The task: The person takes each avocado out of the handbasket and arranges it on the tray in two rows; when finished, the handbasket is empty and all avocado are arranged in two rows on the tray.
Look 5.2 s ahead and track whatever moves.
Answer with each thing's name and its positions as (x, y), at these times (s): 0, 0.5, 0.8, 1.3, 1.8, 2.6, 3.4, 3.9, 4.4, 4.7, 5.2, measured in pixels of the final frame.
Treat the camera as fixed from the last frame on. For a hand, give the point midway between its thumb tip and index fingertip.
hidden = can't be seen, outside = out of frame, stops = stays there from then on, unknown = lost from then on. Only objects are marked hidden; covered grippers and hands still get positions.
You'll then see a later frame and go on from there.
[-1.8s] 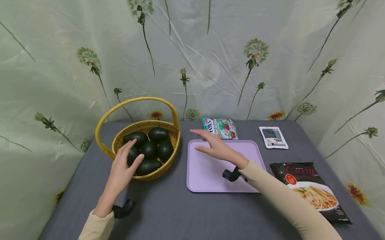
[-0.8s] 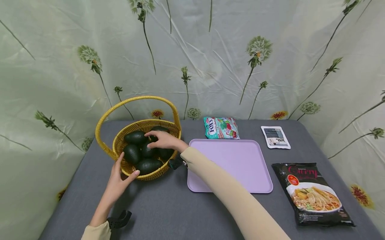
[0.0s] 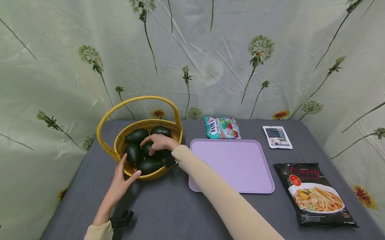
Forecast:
dark green avocado: (149, 149) (150, 143) (166, 139) (201, 145) (205, 149) stops
right hand: (143, 151) (145, 142) (162, 137) (198, 143) (201, 148) (199, 147) (191, 135) (160, 142) (154, 148) (150, 149) (149, 149)

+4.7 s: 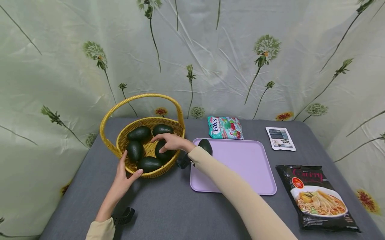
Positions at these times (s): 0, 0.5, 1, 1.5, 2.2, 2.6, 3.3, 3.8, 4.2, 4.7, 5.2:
dark green avocado: (164, 150) (162, 149) (168, 138) (199, 136) (228, 147) (226, 151) (228, 151) stops
right hand: (153, 148) (152, 148) (161, 134) (194, 130) (223, 142) (221, 146) (223, 146) (224, 145) (224, 146) (227, 144) (222, 134)

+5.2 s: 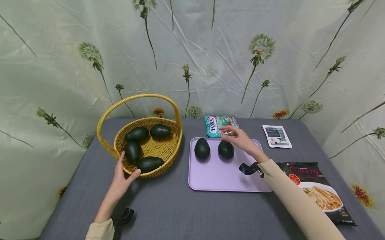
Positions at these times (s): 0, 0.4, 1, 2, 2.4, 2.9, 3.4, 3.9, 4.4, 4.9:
dark green avocado: (150, 164) (150, 164) (150, 164) (153, 153) (175, 135) (210, 136) (228, 136) (242, 138) (251, 142) (251, 150)
right hand: (219, 133) (193, 132) (145, 155) (144, 150) (170, 129) (207, 130) (227, 132) (241, 134) (250, 137) (248, 144)

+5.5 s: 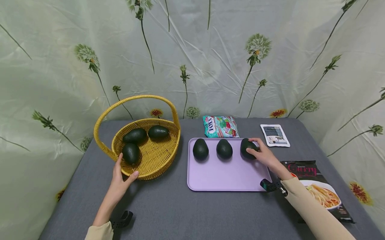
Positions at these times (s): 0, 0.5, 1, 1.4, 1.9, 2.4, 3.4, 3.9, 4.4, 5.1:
dark green avocado: (159, 132) (159, 132) (159, 132) (159, 132) (159, 132) (159, 132) (156, 139) (155, 145) (154, 139) (178, 134)
right hand: (247, 145) (246, 146) (247, 145) (244, 137) (200, 131) (158, 131) (150, 139) (148, 144) (149, 138) (170, 133)

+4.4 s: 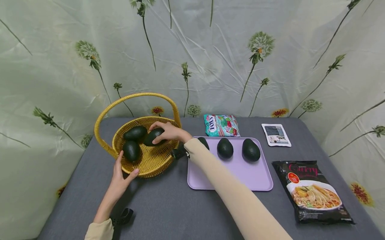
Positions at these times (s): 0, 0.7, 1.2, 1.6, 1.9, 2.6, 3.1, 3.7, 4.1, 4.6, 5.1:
dark green avocado: (155, 137) (179, 132) (208, 136) (222, 140) (220, 149) (206, 172) stops
right hand: (149, 136) (171, 131) (201, 132) (215, 136) (215, 146) (202, 168) (198, 170) (200, 168) (204, 162) (193, 148) (157, 139)

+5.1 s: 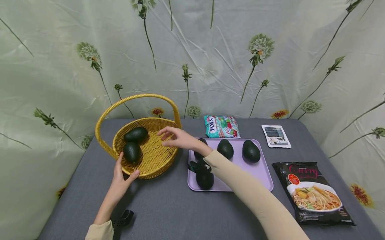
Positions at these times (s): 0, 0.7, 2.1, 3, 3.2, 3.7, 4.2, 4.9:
dark green avocado: (132, 152) (132, 152) (141, 152) (176, 138) (190, 137) (211, 139) (224, 142) (231, 169)
right hand: (158, 140) (131, 146) (133, 147) (172, 131) (188, 132) (208, 135) (221, 139) (227, 164)

